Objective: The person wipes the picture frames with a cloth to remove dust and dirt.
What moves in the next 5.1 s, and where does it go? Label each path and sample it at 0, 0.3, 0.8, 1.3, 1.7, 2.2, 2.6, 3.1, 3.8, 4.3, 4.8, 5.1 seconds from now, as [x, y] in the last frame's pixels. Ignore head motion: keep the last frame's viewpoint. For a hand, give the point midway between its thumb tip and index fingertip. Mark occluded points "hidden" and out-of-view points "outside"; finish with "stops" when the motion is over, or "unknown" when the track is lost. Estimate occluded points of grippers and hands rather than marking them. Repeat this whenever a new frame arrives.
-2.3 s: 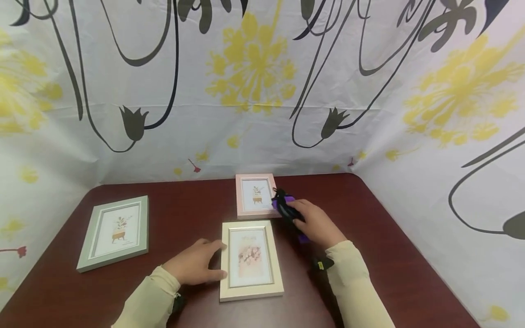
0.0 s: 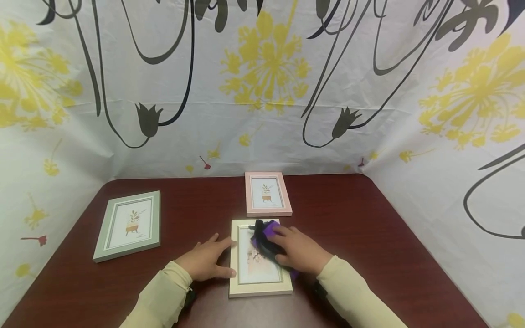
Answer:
purple and black cloth: [268, 239] [268, 235] [270, 261] [267, 240] [266, 232] [267, 254] [267, 254] [269, 228] [269, 235] [274, 231] [266, 230] [264, 231]
right hand: [276, 247] [275, 243] [279, 272] [274, 247] [273, 240] [279, 262] [278, 262] [277, 235] [278, 241] [284, 238] [276, 236] [275, 238]

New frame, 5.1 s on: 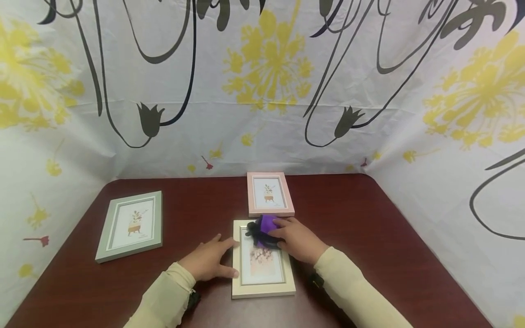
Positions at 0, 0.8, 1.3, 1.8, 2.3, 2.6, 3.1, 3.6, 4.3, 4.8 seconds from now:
purple and black cloth: [267, 231] [248, 229] [262, 229] [257, 229] [249, 228] [256, 227] [258, 233] [257, 241] [259, 250] [259, 270]
right hand: [278, 239] [258, 236] [272, 235] [268, 235] [261, 237] [266, 233] [270, 239] [267, 248] [265, 251] [268, 272]

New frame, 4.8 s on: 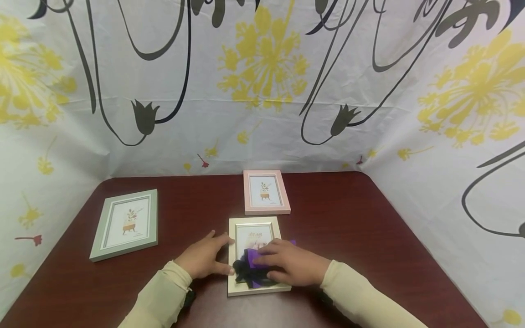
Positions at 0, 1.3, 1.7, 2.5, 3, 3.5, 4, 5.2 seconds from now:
purple and black cloth: [255, 268] [257, 280] [235, 282] [256, 280] [233, 282] [255, 281] [279, 233] [314, 220]
cream picture frame: [258, 254] [250, 248] [250, 247] [250, 247] [249, 247] [249, 247] hidden [246, 251]
left hand: [240, 257] [232, 250] stops
right hand: [264, 269] [266, 284] [244, 288] [265, 285] [242, 288] [266, 287] [287, 231] [310, 226]

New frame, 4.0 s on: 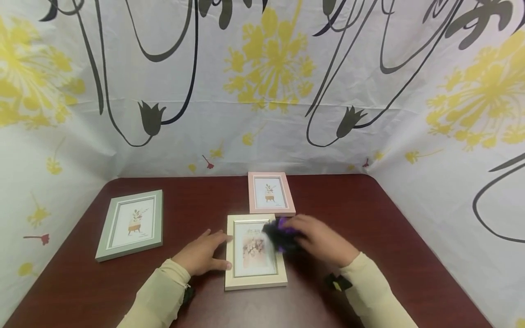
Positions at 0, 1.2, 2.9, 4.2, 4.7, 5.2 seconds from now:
purple and black cloth: [284, 236] [319, 223] hidden hidden hidden hidden
cream picture frame: hidden [251, 253] [215, 196] stops
right hand: [292, 234] [316, 228] unknown

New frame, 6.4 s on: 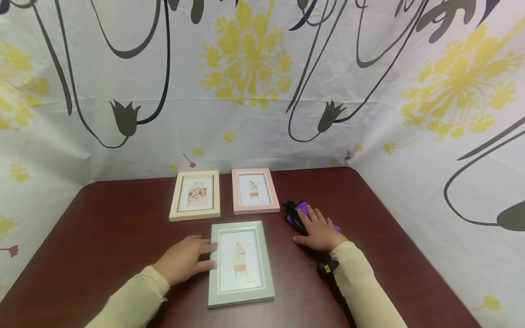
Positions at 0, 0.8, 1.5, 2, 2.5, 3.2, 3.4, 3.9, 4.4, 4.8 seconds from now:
purple and black cloth: hidden [303, 218] [302, 218] [296, 211] [258, 233] [257, 233] [256, 236] [260, 265] [260, 273] [256, 272]
left hand: [218, 257] [225, 255] stops

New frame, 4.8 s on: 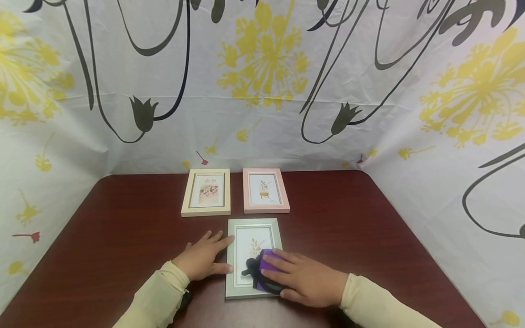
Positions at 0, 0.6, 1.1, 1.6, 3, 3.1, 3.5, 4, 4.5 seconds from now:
purple and black cloth: [267, 272] [265, 235] [263, 238] [263, 261] [258, 291] [264, 289] [244, 292] [246, 292] [263, 290]
right hand: [275, 282] [271, 243] [270, 246] [271, 268] [271, 303] [277, 300] [259, 303] [260, 303] [274, 298]

